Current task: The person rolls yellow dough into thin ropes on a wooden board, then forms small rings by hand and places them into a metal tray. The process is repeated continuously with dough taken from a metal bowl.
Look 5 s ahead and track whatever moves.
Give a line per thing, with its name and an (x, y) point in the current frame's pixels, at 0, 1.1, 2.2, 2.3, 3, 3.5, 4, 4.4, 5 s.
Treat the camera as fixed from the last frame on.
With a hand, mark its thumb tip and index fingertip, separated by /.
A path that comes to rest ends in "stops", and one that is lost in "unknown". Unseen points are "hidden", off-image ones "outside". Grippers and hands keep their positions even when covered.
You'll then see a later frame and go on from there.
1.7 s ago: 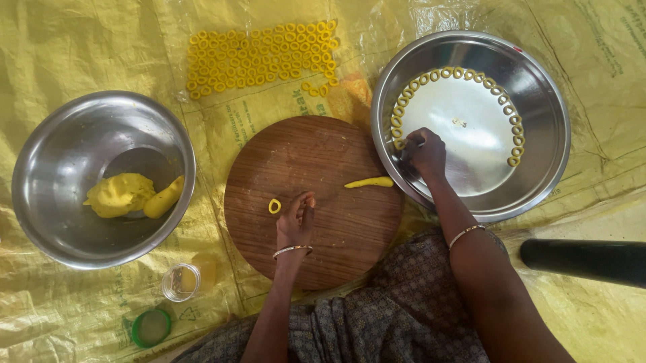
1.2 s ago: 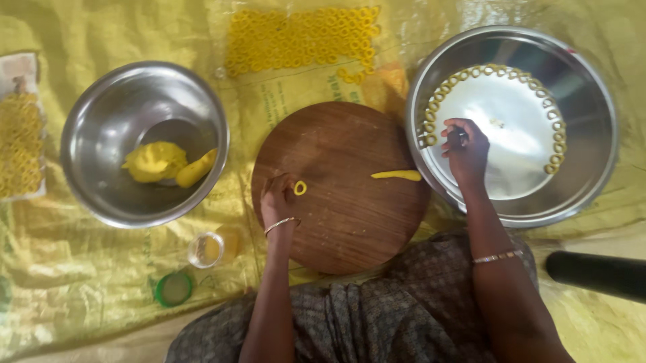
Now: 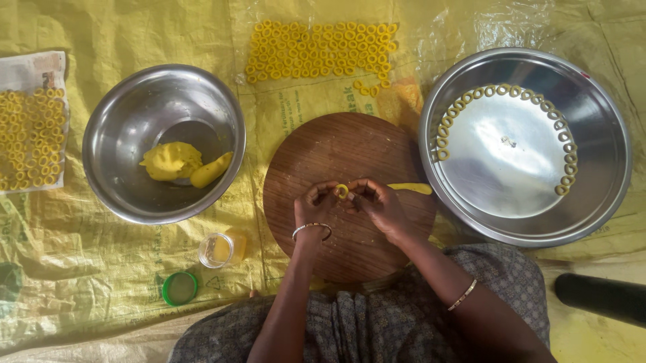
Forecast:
yellow dough rope: (409, 188) (409, 188) (409, 188) (409, 188) (396, 176) (353, 185) (354, 161) (357, 183) (356, 185)
small yellow dough ring: (341, 191) (452, 167) (454, 167) (454, 166) (444, 166) (436, 167) stops
left hand: (337, 190)/(336, 182) (346, 191)/(338, 177) (343, 190)/(335, 176) (342, 189)/(334, 176) (284, 211)/(276, 190) (279, 192)/(276, 176) (282, 189)/(280, 173) (289, 189)/(286, 173) (288, 188)/(284, 173)
right hand: (351, 198)/(347, 190) (460, 168)/(458, 164) (465, 164)/(465, 158) (469, 162)/(468, 156) (402, 185)/(401, 172) (339, 219)/(336, 192) (311, 199)/(313, 167) (319, 221)/(320, 187) (318, 223)/(319, 190)

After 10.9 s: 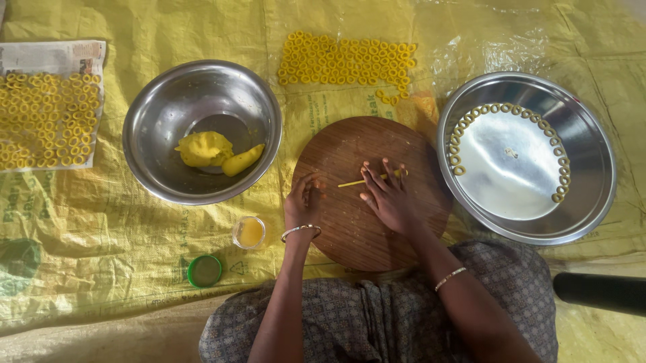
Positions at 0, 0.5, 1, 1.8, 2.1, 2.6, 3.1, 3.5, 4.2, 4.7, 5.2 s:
right hand: (362, 199)/(365, 172) (365, 200)/(369, 171) (368, 202)/(373, 174) (369, 199)/(377, 169) (376, 220)/(382, 188) (376, 218)/(384, 186) (371, 211)/(375, 181) (370, 222)/(374, 190) (382, 212)/(390, 183) (371, 201)/(379, 170) (369, 209)/(375, 179)

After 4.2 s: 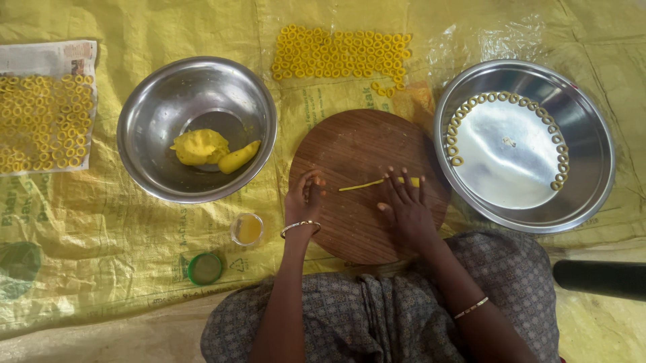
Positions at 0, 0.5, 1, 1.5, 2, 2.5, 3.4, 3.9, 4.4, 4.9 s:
left hand: (318, 182)/(318, 171) (316, 183)/(316, 171) (316, 183)/(317, 172) (317, 184)/(318, 171) (317, 186)/(317, 173) (317, 184)/(317, 175) (317, 186)/(318, 175) (316, 188)/(318, 175) (316, 188)/(317, 176) (336, 189)/(333, 176)
right hand: (380, 206)/(388, 176) (369, 195)/(377, 163) (367, 203)/(372, 172) (372, 211)/(381, 179) (375, 211)/(384, 181) (379, 208)/(388, 178) (380, 210)/(394, 179) (383, 210)/(397, 179) (384, 213)/(399, 181) (410, 183)/(405, 165)

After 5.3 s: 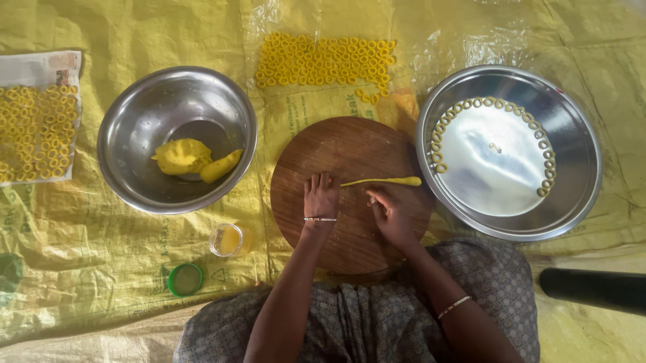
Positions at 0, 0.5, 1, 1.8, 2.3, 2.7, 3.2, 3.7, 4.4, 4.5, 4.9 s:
yellow dough rope: (382, 180) (384, 180) (385, 183) (393, 183) (396, 183) (400, 183) (398, 180) (391, 181) stops
small yellow dough ring: hidden hidden hidden (357, 192) (357, 195) (356, 194) (340, 192) (334, 195) (329, 196) stops
left hand: (332, 192)/(334, 180) (351, 188)/(352, 188) (352, 187)/(349, 191) (354, 188)/(357, 184) (358, 191)/(356, 186) (353, 192)/(351, 182) (337, 188)/(337, 182) (331, 189)/(330, 186) (335, 190)/(335, 181) (352, 196)/(352, 186) (365, 188)/(362, 186)
right hand: (373, 202)/(368, 190) (359, 205)/(362, 196) (364, 202)/(359, 196) (363, 193)/(362, 190) (368, 192)/(363, 187) (363, 199)/(361, 188) (357, 197)/(358, 190) (380, 196)/(376, 188) (392, 201)/(389, 193) (390, 201)/(387, 193) (385, 202)/(384, 196)

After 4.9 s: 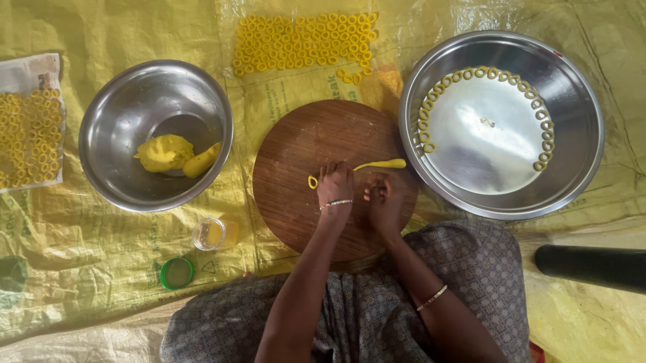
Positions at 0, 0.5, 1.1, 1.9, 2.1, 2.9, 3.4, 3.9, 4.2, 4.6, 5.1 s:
yellow dough rope: (378, 164) (380, 166) (386, 166) (391, 164) (394, 163) (395, 168) (381, 175) stops
small yellow dough ring: hidden hidden (363, 176) (363, 172) (362, 173) (342, 176) (328, 194) (330, 189) (333, 188) (336, 188) hidden
left hand: (350, 173)/(346, 171) (358, 168)/(357, 171) (359, 168)/(355, 164) (364, 170)/(363, 166) (363, 169)/(361, 166) (341, 171)/(344, 163) (326, 187)/(325, 183) (324, 183)/(326, 179) (323, 182)/(328, 178) (324, 183)/(330, 180) (342, 190)/(340, 179)
right hand: (372, 186)/(371, 180) (364, 185)/(367, 177) (370, 178)/(369, 171) (373, 174)/(370, 167) (377, 173)/(375, 167) (367, 180)/(369, 171) (337, 198)/(335, 189) (341, 191)/(339, 183) (346, 187)/(342, 179) (344, 188)/(341, 187) (450, 156)/(453, 155)

